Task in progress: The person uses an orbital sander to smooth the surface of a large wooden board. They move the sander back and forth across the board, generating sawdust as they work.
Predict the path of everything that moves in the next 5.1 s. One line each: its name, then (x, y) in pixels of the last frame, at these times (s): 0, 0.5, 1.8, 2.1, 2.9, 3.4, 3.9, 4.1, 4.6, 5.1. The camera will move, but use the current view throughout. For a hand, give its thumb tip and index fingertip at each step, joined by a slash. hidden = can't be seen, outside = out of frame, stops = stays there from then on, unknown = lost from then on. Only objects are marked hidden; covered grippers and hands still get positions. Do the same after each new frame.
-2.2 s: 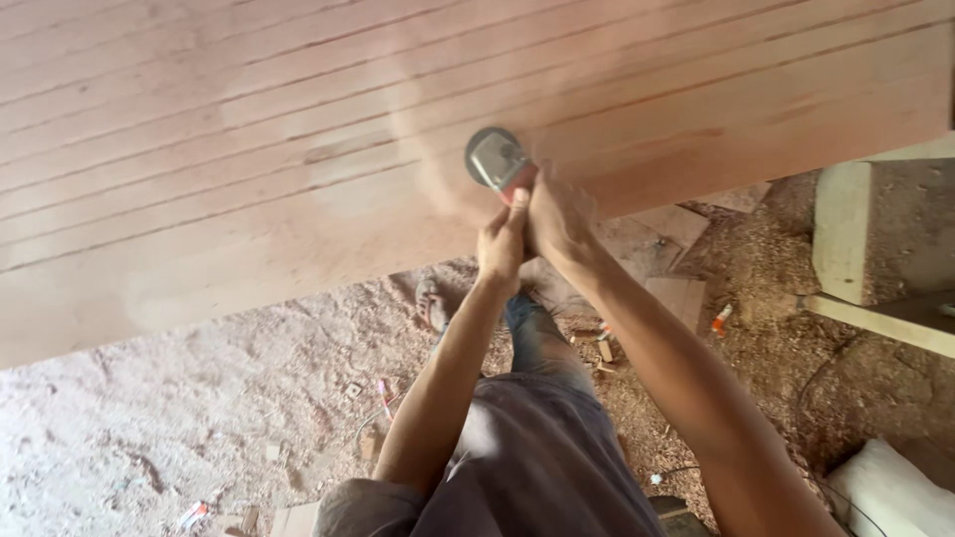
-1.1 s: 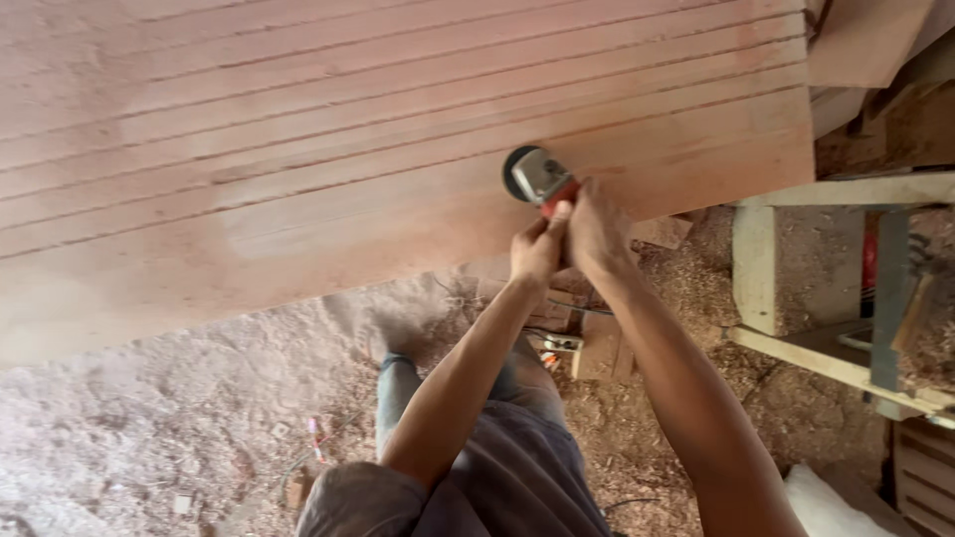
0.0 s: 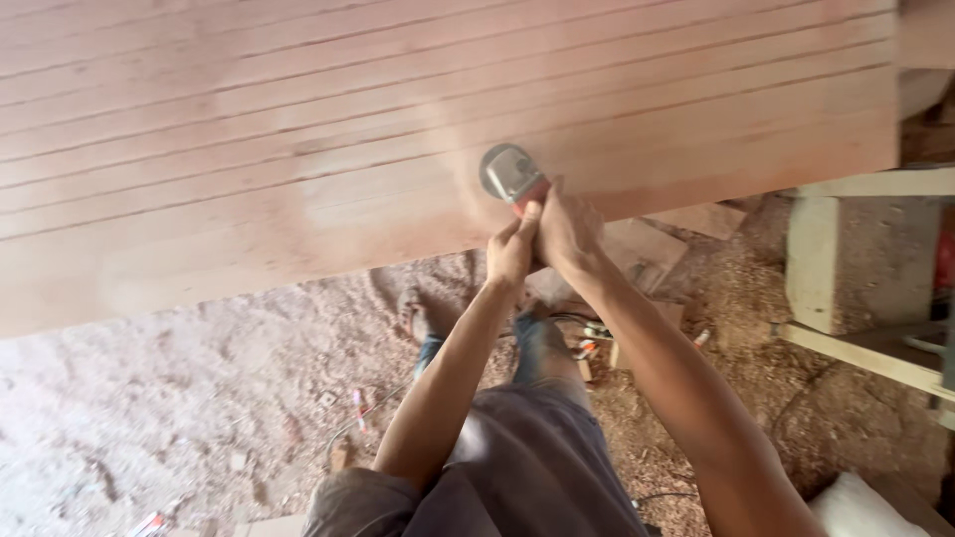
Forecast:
red and silver corded disc sander: (527, 188) (370, 234) (710, 202) (579, 214) (397, 283) (621, 250) (717, 227) (742, 211) (576, 260) (812, 238)
left hand: (530, 203)/(540, 216) (370, 249)/(404, 248) (724, 219)/(698, 227) (590, 230)/(593, 234) (402, 298)/(430, 301) (634, 265)/(631, 266) (737, 245)/(720, 247) (751, 229)/(739, 235) (576, 278)/(589, 277) (817, 258)/(785, 261)
right hand: (525, 200)/(548, 192) (382, 231)/(400, 222) (721, 212)/(725, 210) (583, 233)/(610, 214) (414, 282)/(427, 274) (629, 262)/(649, 242) (710, 259)/(744, 236) (720, 239)/(745, 229) (596, 269)/(609, 266) (814, 257)/(829, 259)

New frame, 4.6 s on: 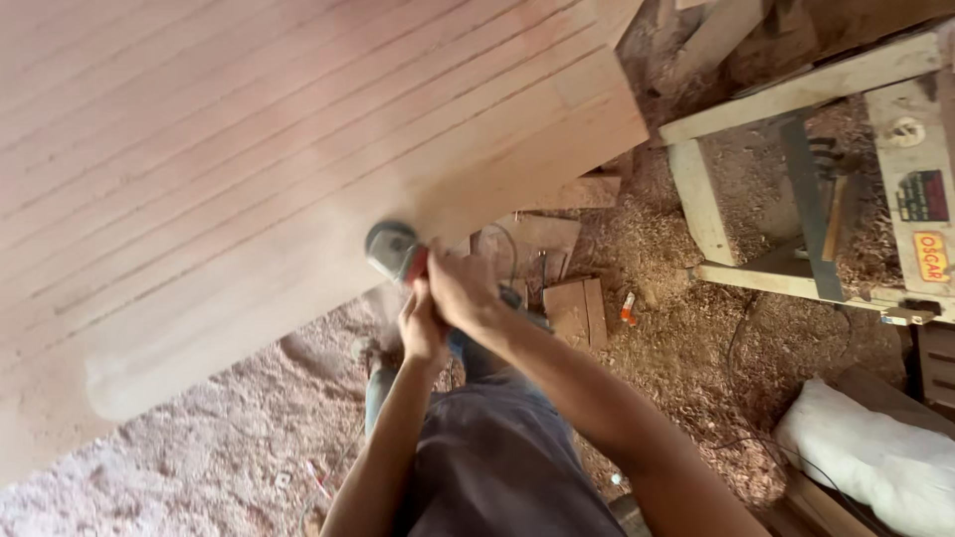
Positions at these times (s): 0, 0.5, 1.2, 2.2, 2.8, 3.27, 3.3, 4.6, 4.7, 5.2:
red and silver corded disc sander: (413, 263) (631, 155) (424, 214) outside outside outside outside outside outside outside
left hand: (423, 279)/(445, 272) (636, 174)/(624, 185) (441, 234)/(462, 235) outside/(397, 10) outside outside outside outside outside outside
right hand: (427, 265)/(444, 257) (636, 173)/(655, 169) (437, 218)/(457, 203) (377, 10)/outside outside outside outside outside outside outside

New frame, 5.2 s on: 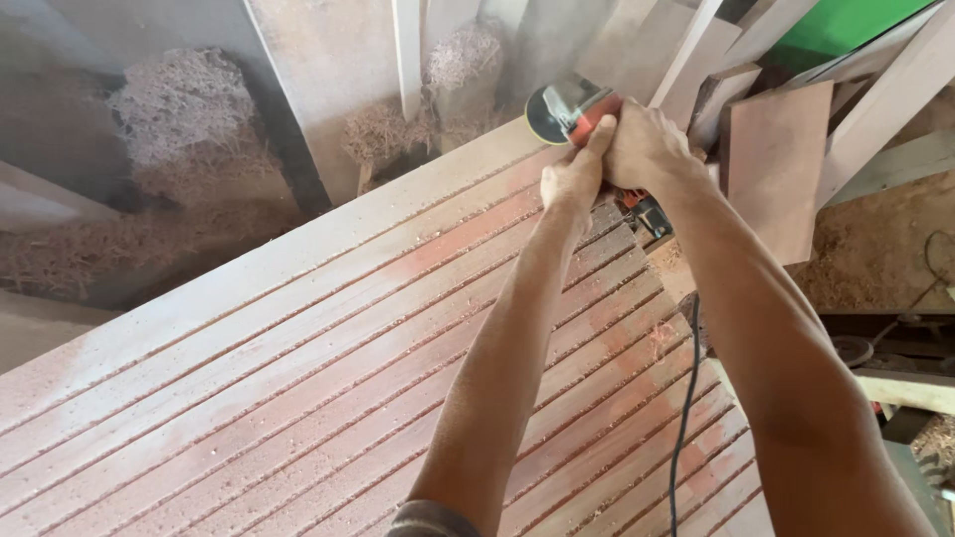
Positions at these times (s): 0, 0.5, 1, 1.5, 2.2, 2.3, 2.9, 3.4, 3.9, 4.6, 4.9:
red and silver corded disc sander: (588, 118) (460, 189) (198, 311) (393, 243) (596, 162) (601, 160) (493, 218) (311, 296) (325, 330) (539, 225) (597, 202)
left hand: (607, 123)/(598, 153) (473, 198)/(488, 204) (202, 330)/(246, 309) (400, 250)/(429, 249) (617, 165)/(603, 188) (623, 164)/(610, 188) (507, 225)/(514, 235) (316, 309)/(349, 298) (327, 348)/(363, 334) (555, 236)/(555, 240) (617, 213)/(608, 224)
right hand: (592, 150)/(614, 133) (478, 209)/(494, 184) (215, 319)/(239, 297) (404, 255)/(421, 237) (608, 187)/(624, 174) (611, 187)/(624, 176) (512, 234)/(528, 215) (314, 315)/(336, 293) (335, 333)/(359, 316) (559, 243)/(576, 221) (610, 225)/(626, 211)

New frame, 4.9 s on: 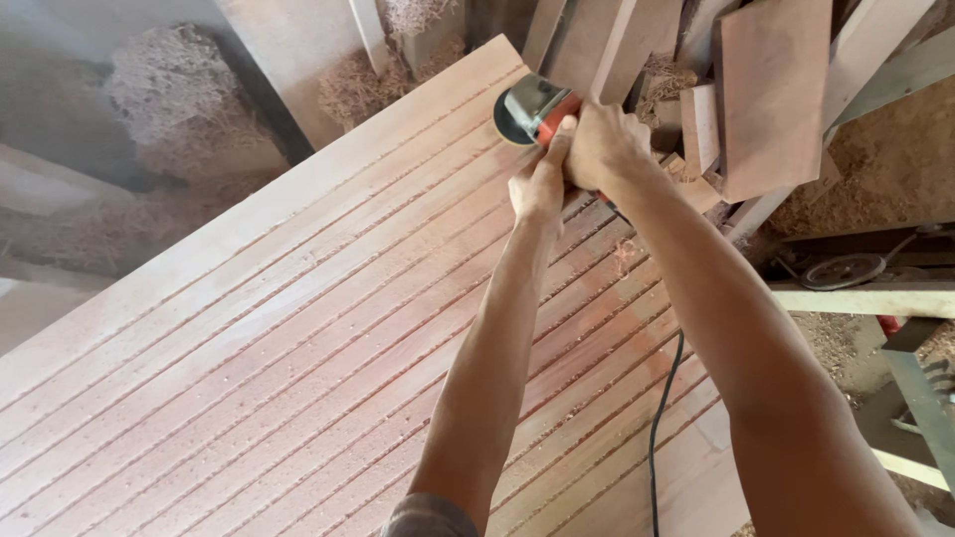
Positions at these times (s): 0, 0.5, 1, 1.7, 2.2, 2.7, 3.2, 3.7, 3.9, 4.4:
red and silver corded disc sander: (552, 116) (554, 120) (447, 173) (206, 358) (371, 286) (515, 190) (564, 170) (468, 261) (382, 312) (221, 432)
left hand: (568, 124)/(567, 141) (568, 127)/(570, 146) (458, 186)/(473, 194) (204, 373)/(259, 352) (371, 300)/(410, 292) (521, 199)/(533, 214) (579, 177)/(580, 196) (475, 276)/(490, 273) (388, 327)/(416, 317) (226, 450)/(271, 414)
right hand: (569, 141)/(586, 125) (566, 152)/(588, 125) (468, 200)/(484, 166) (226, 362)/(251, 332) (376, 294)/(403, 277) (524, 206)/(548, 186) (573, 196)/(599, 178) (479, 279)/(502, 252) (393, 335)/(412, 300) (234, 444)/(253, 409)

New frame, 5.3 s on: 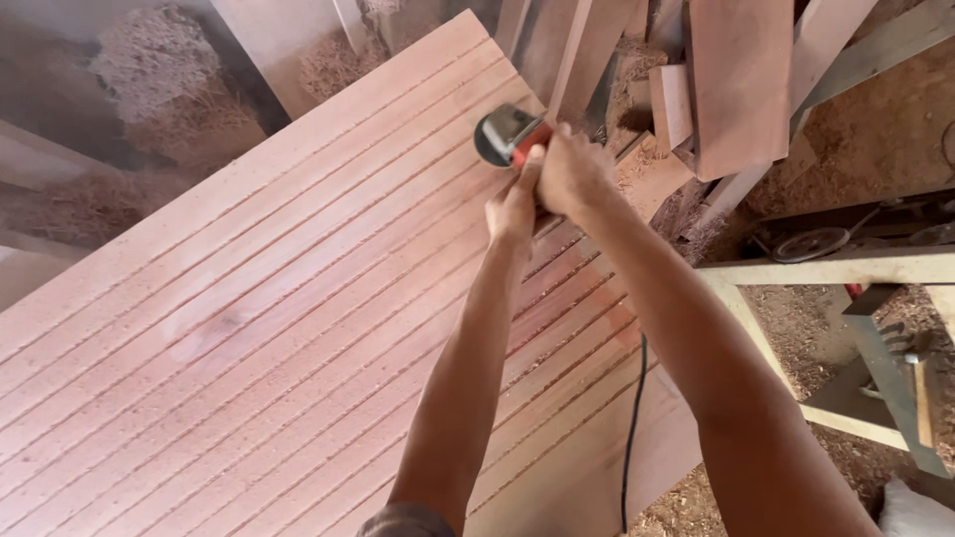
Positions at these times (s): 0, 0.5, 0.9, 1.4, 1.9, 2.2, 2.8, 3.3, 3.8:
red and silver corded disc sander: (525, 143) (586, 136) (471, 201) (259, 320) (246, 380) (391, 289) (581, 186) (631, 180) (522, 240)
left hand: (533, 153)/(541, 170) (597, 146)/(599, 159) (478, 215)/(491, 216) (266, 340)/(299, 325) (253, 397)/(294, 374) (398, 304)/(429, 300) (592, 200)/(596, 210) (644, 189)/(644, 204) (530, 256)/(543, 258)
right hand: (535, 156)/(558, 153) (589, 157)/(613, 144) (474, 221)/(503, 199) (261, 343)/(278, 332) (254, 390)/(278, 364) (400, 306)/(421, 283) (583, 204)/(607, 195) (627, 205)/(647, 184) (522, 265)/(548, 241)

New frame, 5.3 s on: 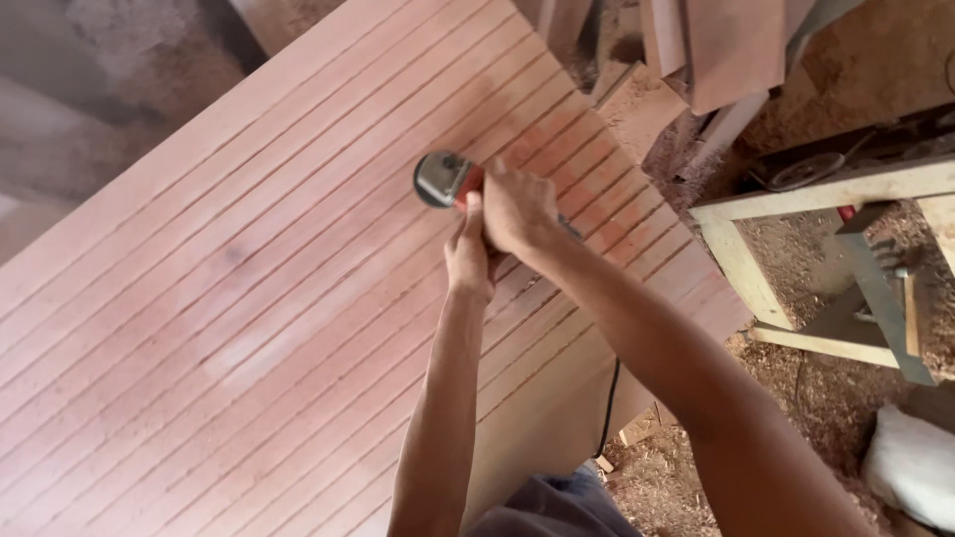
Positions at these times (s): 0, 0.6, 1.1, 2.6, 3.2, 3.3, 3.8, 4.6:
red and silver corded disc sander: (466, 185) (633, 100) (585, 146) (521, 224) (651, 135) (659, 134) (573, 221) (261, 494)
left hand: (469, 197)/(493, 196) (647, 103)/(644, 121) (595, 155)/(599, 165) (525, 241)/(544, 239) (666, 146)/(664, 167) (674, 145)/(671, 168) (581, 235)/(595, 240) (275, 505)/(307, 457)
right hand: (475, 200)/(500, 181) (629, 113)/(649, 115) (581, 161)/(594, 152) (529, 243)/(553, 220) (660, 162)/(680, 145) (663, 166)/(688, 144) (570, 240)/(597, 217) (273, 500)/(296, 468)

